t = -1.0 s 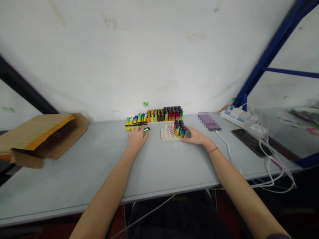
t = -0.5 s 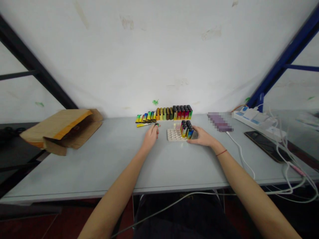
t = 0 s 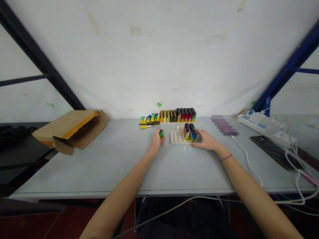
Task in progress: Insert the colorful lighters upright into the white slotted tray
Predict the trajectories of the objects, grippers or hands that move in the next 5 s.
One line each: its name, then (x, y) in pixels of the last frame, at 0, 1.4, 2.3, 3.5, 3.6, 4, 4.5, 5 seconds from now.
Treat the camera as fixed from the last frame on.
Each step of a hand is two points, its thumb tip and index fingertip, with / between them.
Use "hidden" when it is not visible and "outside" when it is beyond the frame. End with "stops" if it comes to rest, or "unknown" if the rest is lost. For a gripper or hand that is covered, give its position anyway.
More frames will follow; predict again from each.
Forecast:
green gradient lighter: (161, 133) (180, 137) (183, 138) stops
gold and yellow lighter: (145, 127) (145, 127) (145, 127) (154, 127) (156, 127) (160, 133) stops
left hand: (159, 123)/(162, 136) (181, 137)/(181, 135) (181, 139)/(183, 137) (157, 128)/(156, 128) (160, 127)/(160, 129) (159, 122)/(161, 133) (159, 127)/(159, 136) (156, 125)/(158, 136)

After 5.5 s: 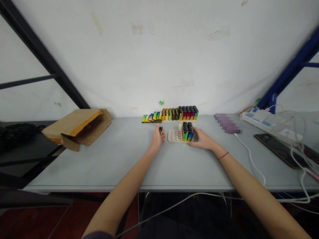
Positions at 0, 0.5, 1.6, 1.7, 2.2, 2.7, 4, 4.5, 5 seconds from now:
gold and yellow lighter: (161, 130) (176, 124) (179, 127) stops
green gradient lighter: (155, 116) (155, 116) hidden hidden (154, 115) (159, 121) hidden (162, 131) (167, 127)
left hand: (159, 122)/(162, 133) (175, 122)/(176, 120) (157, 116)/(160, 113) (152, 114)/(155, 113) (155, 115)/(156, 118) (161, 121)/(159, 118) unknown

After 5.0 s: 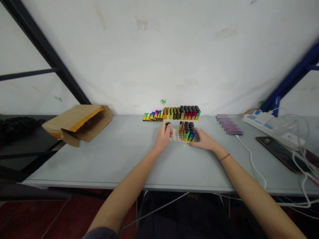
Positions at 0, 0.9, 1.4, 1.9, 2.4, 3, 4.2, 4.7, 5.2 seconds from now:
green gradient lighter: (168, 125) (178, 129) (181, 128) stops
green gradient lighter: (145, 117) (145, 117) (145, 117) (146, 116) (142, 122) (161, 124) (163, 130) (179, 132) (180, 132)
left hand: (171, 124)/(172, 127) (179, 131)/(180, 126) (179, 128)/(182, 125) (146, 118)/(145, 116) (141, 125)/(141, 124) (161, 114)/(164, 124) (160, 125)/(162, 132) (178, 132)/(179, 130) (179, 133)/(181, 129)

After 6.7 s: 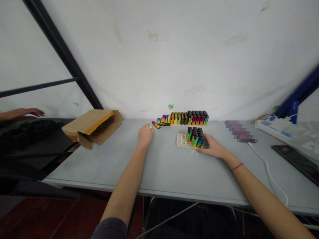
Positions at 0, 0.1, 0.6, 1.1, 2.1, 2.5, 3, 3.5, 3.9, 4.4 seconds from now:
gold and yellow lighter: (151, 126) (150, 127) (162, 125) (171, 134) (171, 134) (175, 131) (186, 137) (189, 139) stops
left hand: (152, 129)/(149, 127) (151, 130)/(149, 128) (164, 125)/(164, 126) (169, 122)/(172, 133) (168, 131)/(171, 136) (178, 127)/(177, 130) (186, 136)/(186, 133) (189, 138)/(191, 137) (165, 125)/(168, 121) (153, 131)/(152, 130)

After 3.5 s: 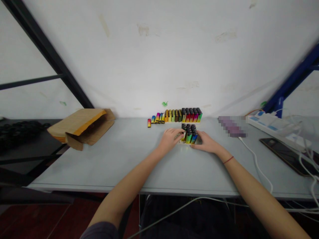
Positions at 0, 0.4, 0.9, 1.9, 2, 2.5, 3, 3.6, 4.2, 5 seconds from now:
red gradient lighter: (149, 123) (149, 121) (149, 126) (163, 131) (162, 131) (162, 131) (167, 133) (183, 138) stops
left hand: (183, 136)/(184, 134) (159, 123)/(162, 119) (148, 130)/(146, 129) (161, 126)/(163, 131) (161, 127)/(163, 131) (160, 126)/(162, 131) (167, 126)/(168, 131) (183, 138)/(184, 136) (181, 136)/(184, 132) (153, 125)/(149, 127)

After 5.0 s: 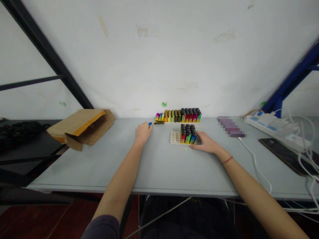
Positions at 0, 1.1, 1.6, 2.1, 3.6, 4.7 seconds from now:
blue gradient lighter: (150, 124) (162, 126) (166, 130) (165, 131) (177, 130) (177, 128)
left hand: (152, 125)/(149, 127) (160, 116)/(165, 127) (163, 122)/(165, 132) (163, 125)/(165, 133) (177, 128)/(179, 127) (152, 117)/(154, 116)

